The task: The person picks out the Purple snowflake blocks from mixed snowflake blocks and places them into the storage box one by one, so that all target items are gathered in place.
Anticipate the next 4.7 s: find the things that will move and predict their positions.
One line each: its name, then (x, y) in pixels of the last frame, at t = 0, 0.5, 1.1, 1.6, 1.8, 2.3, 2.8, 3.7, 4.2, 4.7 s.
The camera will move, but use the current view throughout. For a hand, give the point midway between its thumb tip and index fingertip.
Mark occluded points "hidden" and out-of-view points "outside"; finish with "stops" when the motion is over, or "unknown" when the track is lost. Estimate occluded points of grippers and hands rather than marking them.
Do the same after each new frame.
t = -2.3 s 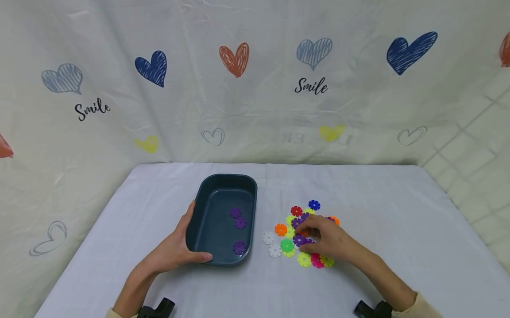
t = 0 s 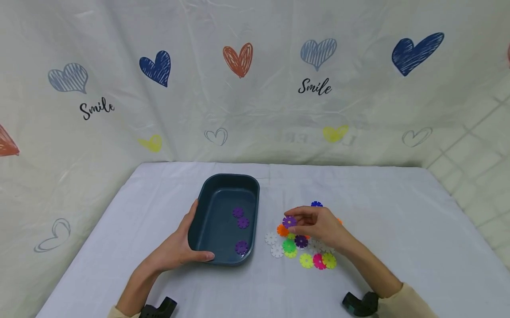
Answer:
purple snowflake block: (289, 222) (281, 217) (269, 215) (261, 214) (260, 215) (252, 216) (244, 215) (233, 212) (225, 211) (221, 212)
right hand: (294, 224) (286, 220) (273, 217) (266, 216) (264, 217) (257, 218) (248, 218) (236, 215) (228, 214) (223, 215)

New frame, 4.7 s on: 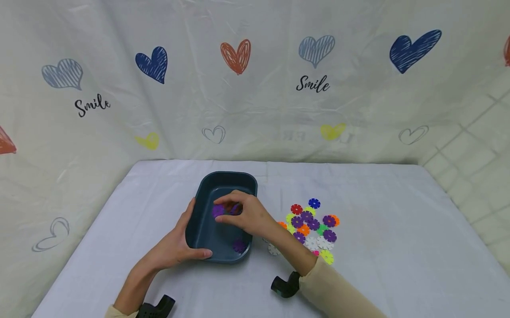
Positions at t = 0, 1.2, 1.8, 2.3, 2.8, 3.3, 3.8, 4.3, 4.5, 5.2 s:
purple snowflake block: (218, 210) (221, 230) stops
right hand: (221, 213) (233, 215) (243, 215) (251, 216) (262, 219) (273, 220) (277, 221) (288, 227) (292, 229) (300, 235)

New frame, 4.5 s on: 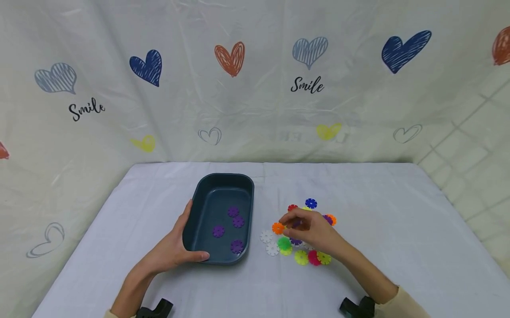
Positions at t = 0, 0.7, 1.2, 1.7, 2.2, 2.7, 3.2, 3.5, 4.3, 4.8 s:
purple snowflake block: (296, 241) (296, 241) (296, 241) (296, 238) (294, 236) (293, 224) (287, 217) (284, 214) (275, 213) (268, 210)
right hand: (289, 229) (297, 235) (301, 238) (302, 242) (302, 240) (301, 229) (295, 221) (292, 219) (283, 216) (275, 213)

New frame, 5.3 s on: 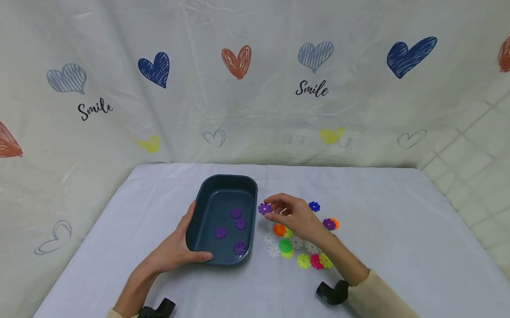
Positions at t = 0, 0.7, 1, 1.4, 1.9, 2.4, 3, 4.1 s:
purple snowflake block: (265, 208) (256, 205) (254, 204) (253, 204) (250, 201) (248, 202) (237, 211) (237, 211)
right hand: (271, 211) (263, 207) (261, 206) (259, 205) (256, 204) (255, 202) (263, 202) (279, 205)

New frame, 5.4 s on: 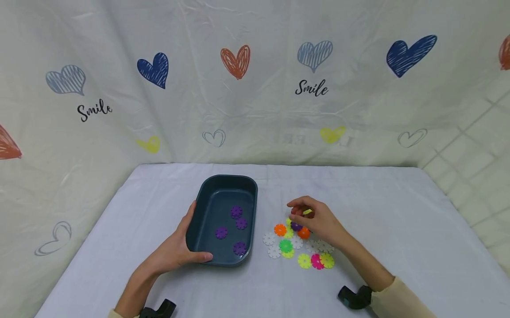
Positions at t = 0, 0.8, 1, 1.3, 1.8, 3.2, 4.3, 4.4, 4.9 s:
purple snowflake block: (296, 226) (296, 226) (296, 225) (296, 225) (297, 225) (291, 215) (276, 214) (275, 214) (268, 215)
right hand: (296, 214) (302, 222) (304, 223) (304, 226) (303, 228) (297, 218) (282, 216) (281, 216) (273, 217)

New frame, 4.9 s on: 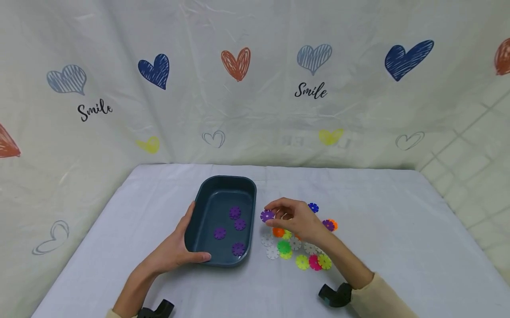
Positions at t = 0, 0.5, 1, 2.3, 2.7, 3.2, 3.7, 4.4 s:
purple snowflake block: (267, 216) (261, 217) (254, 220) (240, 225) (237, 222) (237, 235) stops
right hand: (272, 217) (266, 219) (259, 222) (243, 227) (240, 225) (239, 225) (247, 223) (260, 221)

